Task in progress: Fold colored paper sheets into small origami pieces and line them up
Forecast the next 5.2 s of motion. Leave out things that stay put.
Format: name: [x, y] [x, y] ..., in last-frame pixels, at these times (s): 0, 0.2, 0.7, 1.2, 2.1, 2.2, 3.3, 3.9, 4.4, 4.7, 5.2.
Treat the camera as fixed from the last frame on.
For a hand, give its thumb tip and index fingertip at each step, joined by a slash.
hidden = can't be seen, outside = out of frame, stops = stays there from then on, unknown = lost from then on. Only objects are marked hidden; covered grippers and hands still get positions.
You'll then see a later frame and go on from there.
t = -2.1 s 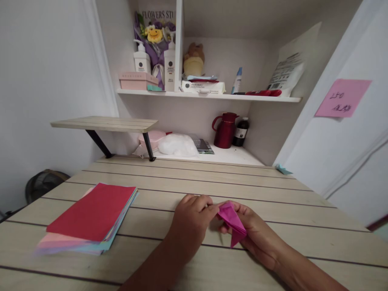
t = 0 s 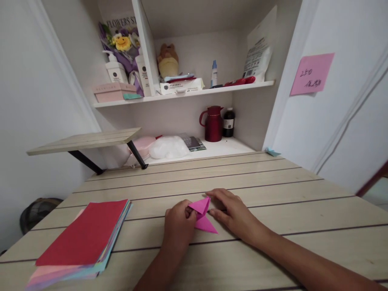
magenta folded origami paper: [202, 216] [203, 214] [207, 216] [206, 222] [206, 217] [206, 217] [198, 206] [195, 204] [203, 198] [209, 196] [214, 201]
left hand: [193, 211]/[195, 216] [197, 211]/[199, 215] [197, 213]/[204, 212] [199, 221]/[200, 207] [201, 214]/[204, 215] [200, 213]/[203, 216] [188, 201]/[192, 203] [185, 198]/[189, 199] [195, 202]/[200, 203] [201, 205]/[208, 205] [207, 207]/[209, 209]
right hand: [213, 211]/[206, 196] [211, 209]/[204, 196] [213, 209]/[208, 194] [213, 214]/[209, 201] [213, 209]/[210, 204] [213, 206]/[206, 204] [212, 195]/[211, 198] [206, 201]/[204, 193] [202, 211]/[200, 212] [208, 208]/[205, 215] [212, 209]/[217, 206]

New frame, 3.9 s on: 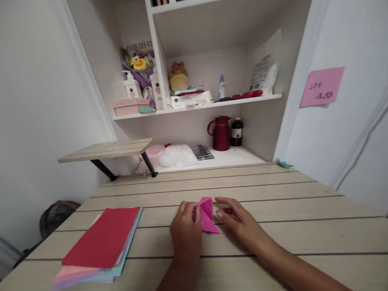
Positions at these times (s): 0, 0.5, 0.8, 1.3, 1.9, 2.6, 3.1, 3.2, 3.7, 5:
magenta folded origami paper: [207, 215] [214, 209] [221, 208] [226, 214] [220, 211] [225, 212] [222, 223] [223, 222] [222, 219] [221, 225]
left hand: [196, 208]/[200, 209] [207, 213]/[211, 214] [213, 216]/[219, 217] [218, 219]/[220, 222] [211, 219]/[215, 220] [220, 220]/[212, 207] [217, 217]/[214, 220] [216, 216]/[214, 220] [209, 214]/[207, 208] [215, 225]/[218, 218]
right hand: [218, 213]/[215, 204] [214, 222]/[212, 223] [220, 220]/[217, 227] [223, 222]/[229, 218] [218, 231]/[208, 221] [224, 213]/[224, 227] [221, 225]/[224, 236] [221, 224]/[225, 230] [221, 221]/[225, 222] [224, 225]/[227, 229]

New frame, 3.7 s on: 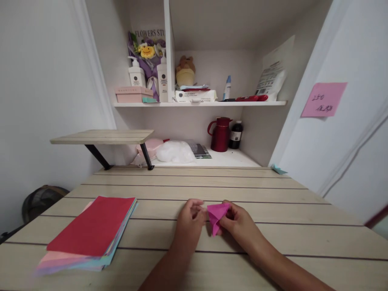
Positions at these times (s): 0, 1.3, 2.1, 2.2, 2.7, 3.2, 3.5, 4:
magenta folded origami paper: [216, 216] [214, 221] [213, 229] [214, 231] stops
left hand: [204, 209]/[202, 204] [208, 221]/[212, 215] [199, 234]/[209, 233] [200, 234]/[209, 235] [203, 232]/[215, 225] [199, 247]/[214, 236] [203, 243]/[216, 236] [200, 218]/[207, 213]
right hand: [216, 218]/[219, 219] [218, 222]/[221, 225] [224, 230]/[220, 228] [226, 231]/[221, 229] [229, 235]/[218, 236] [223, 233]/[216, 233] [219, 236]/[215, 230] [219, 239]/[216, 231]

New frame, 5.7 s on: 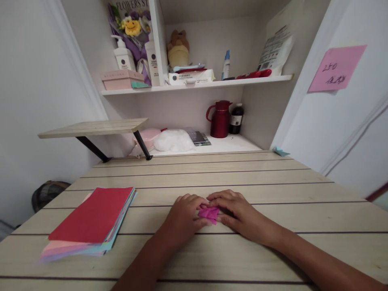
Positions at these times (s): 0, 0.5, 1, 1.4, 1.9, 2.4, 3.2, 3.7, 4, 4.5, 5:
left hand: [208, 221]/[210, 208] [204, 214]/[207, 210] [202, 213]/[205, 204] [205, 216]/[209, 217] [203, 221]/[212, 218] [203, 222]/[207, 214] [209, 220]/[211, 220] [206, 215]/[211, 219] [207, 215]/[208, 215] [205, 216]/[204, 216] [206, 216]/[210, 209]
right hand: [217, 218]/[207, 208] [214, 210]/[210, 210] [214, 213]/[217, 217] [214, 213]/[214, 216] [218, 213]/[212, 210] [216, 214]/[209, 218] [215, 218]/[213, 221] [217, 207]/[218, 210] [217, 205]/[218, 210] [216, 206]/[218, 205] [219, 212]/[212, 206]

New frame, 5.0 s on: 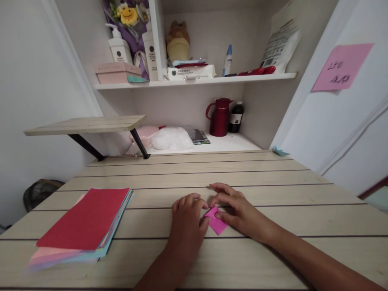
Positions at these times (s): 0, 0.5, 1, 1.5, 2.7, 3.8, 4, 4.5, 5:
magenta folded origami paper: [216, 221] [216, 221] [217, 222] [220, 218] [215, 223] [220, 210] [218, 207] [220, 212] [212, 211]
left hand: [206, 219]/[210, 211] [207, 219]/[210, 215] [209, 221]/[217, 214] [210, 226]/[221, 218] [213, 220]/[208, 214] [215, 213]/[216, 201] [211, 206]/[202, 193] [211, 210]/[215, 216] [211, 220]/[210, 223]
right hand: [219, 215]/[212, 208] [215, 210]/[214, 212] [216, 208]/[217, 206] [223, 211]/[222, 210] [218, 217]/[213, 210] [218, 212]/[224, 209] [221, 212]/[228, 211] [217, 209]/[216, 208] [219, 211]/[217, 215]

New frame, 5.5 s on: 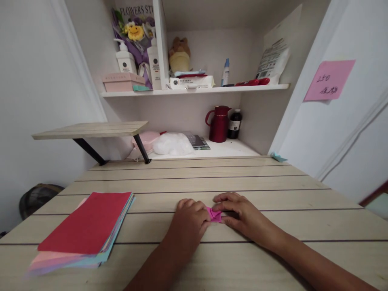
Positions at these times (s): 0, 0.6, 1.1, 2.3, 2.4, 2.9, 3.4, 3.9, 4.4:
magenta folded origami paper: [214, 215] [211, 212] [210, 212] [209, 211] [209, 211] [211, 209] [208, 208] stops
left hand: [210, 223]/[211, 226] [204, 213]/[205, 216] [205, 211]/[202, 217] [197, 224]/[208, 213] [196, 223]/[210, 214] [205, 214]/[206, 214] [204, 213]/[205, 208] [203, 209]/[204, 214] [204, 213]/[203, 214]
right hand: [221, 217]/[214, 214] [215, 209]/[217, 215] [215, 211]/[216, 209] [226, 233]/[212, 211] [223, 226]/[211, 210] [212, 220]/[208, 206] [215, 210]/[207, 206] [212, 212]/[208, 206] [213, 206]/[207, 205]

